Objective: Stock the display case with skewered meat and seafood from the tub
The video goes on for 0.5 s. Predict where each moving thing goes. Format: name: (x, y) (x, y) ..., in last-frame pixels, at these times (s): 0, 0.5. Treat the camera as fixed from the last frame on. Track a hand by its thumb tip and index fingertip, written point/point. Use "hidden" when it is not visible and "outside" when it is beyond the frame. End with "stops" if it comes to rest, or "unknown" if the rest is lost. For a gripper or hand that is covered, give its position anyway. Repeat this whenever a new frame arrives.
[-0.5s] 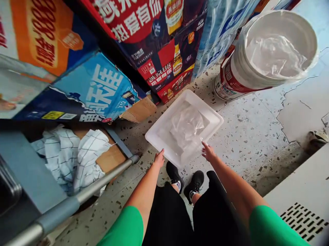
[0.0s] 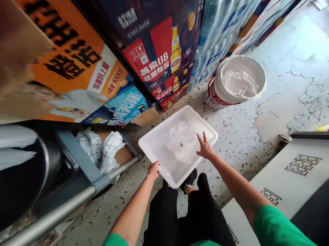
white plastic tub: (177, 146) (182, 168)
clear plastic bag: (182, 142) (193, 150)
left hand: (160, 160)/(161, 162) (146, 178)/(143, 178)
right hand: (198, 152)/(198, 134) (214, 147)/(214, 146)

